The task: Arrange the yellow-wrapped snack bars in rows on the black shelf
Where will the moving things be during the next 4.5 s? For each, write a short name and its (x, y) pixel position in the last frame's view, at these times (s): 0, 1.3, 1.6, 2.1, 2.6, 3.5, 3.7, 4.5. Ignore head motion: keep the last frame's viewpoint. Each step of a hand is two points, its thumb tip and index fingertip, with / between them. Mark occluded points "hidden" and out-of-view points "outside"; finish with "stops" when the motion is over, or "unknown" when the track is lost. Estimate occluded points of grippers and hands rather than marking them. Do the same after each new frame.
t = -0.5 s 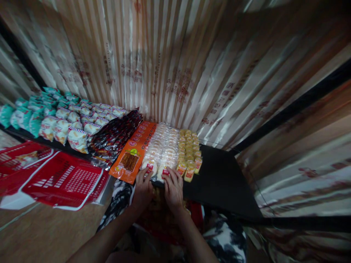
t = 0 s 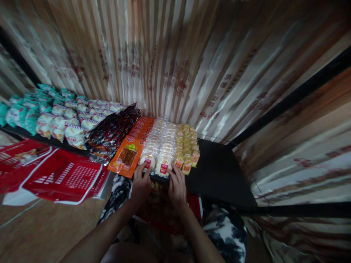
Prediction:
left hand: (148, 176)/(152, 168) (171, 173)/(173, 161) (168, 179)/(169, 167) (162, 178)/(167, 168) (157, 173)/(152, 160) stops
right hand: (173, 179)/(167, 171) (184, 172)/(192, 161) (185, 172)/(194, 161) (188, 172)/(194, 161) (187, 171)/(195, 161) (185, 170)/(193, 161) (186, 170)/(194, 161) (191, 171)/(197, 163)

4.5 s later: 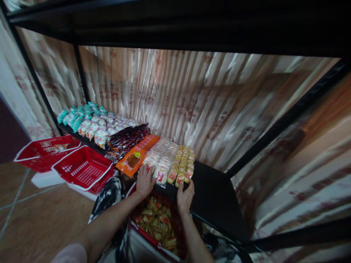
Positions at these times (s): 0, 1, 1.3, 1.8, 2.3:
left hand: (153, 179)/(152, 168) (153, 178)/(152, 168) (153, 179)/(151, 167) (157, 187)/(161, 183) (161, 259)/(162, 239)
right hand: (183, 183)/(190, 180) (182, 183)/(188, 178) (181, 183)/(188, 180) (185, 185)/(189, 181) (177, 233)/(173, 229)

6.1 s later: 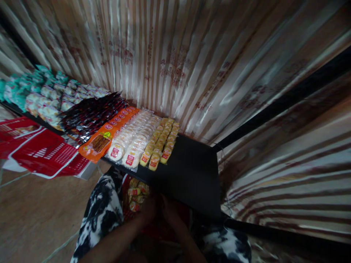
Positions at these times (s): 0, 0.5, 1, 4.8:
yellow-wrapped snack bar: hidden (151, 206) (151, 205) (182, 133)
left hand: (156, 201)/(159, 197) (148, 206)/(152, 201) (149, 197)/(152, 201) unknown
right hand: (162, 201)/(158, 193) (162, 210)/(156, 198) (163, 216)/(157, 202) (149, 189)/(146, 189)

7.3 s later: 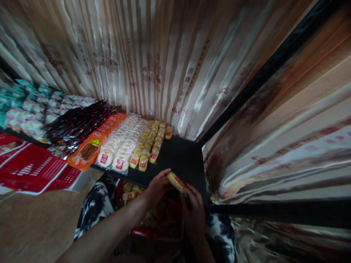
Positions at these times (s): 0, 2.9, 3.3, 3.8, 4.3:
yellow-wrapped snack bar: (177, 183) (174, 133) stops
left hand: (171, 180)/(169, 170) (173, 170)/(177, 166) (145, 210)/(148, 205) (135, 188)/(136, 186) (132, 194)/(132, 186)
right hand: (184, 195)/(182, 187) (177, 161)/(177, 157) (147, 208)/(142, 202) unknown

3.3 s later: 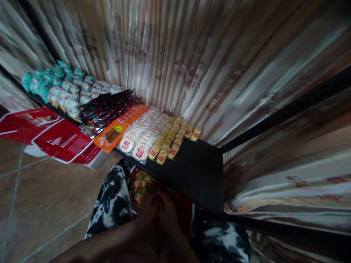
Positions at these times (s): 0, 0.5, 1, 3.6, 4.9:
left hand: (158, 201)/(162, 198) (149, 179)/(150, 177) (146, 183)/(147, 176) (196, 164)/(197, 159) (168, 206)/(170, 197)

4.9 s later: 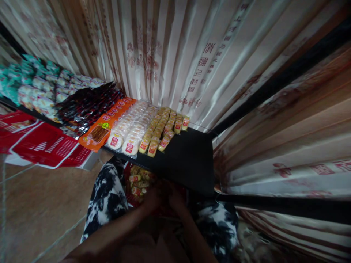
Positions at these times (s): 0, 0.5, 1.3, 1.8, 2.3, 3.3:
yellow-wrapped snack bar: hidden (165, 192) (166, 184) (180, 175) (189, 147) (184, 133)
left hand: (163, 195)/(165, 186) (157, 196)/(159, 193) (157, 176)/(158, 181) (181, 164)/(175, 173) (185, 148)/(184, 145) (183, 139)/(182, 133)
right hand: (171, 192)/(167, 184) (174, 192)/(172, 182) (177, 186)/(174, 176) (181, 180)/(178, 173) (189, 150)/(189, 149) (180, 131)/(181, 130)

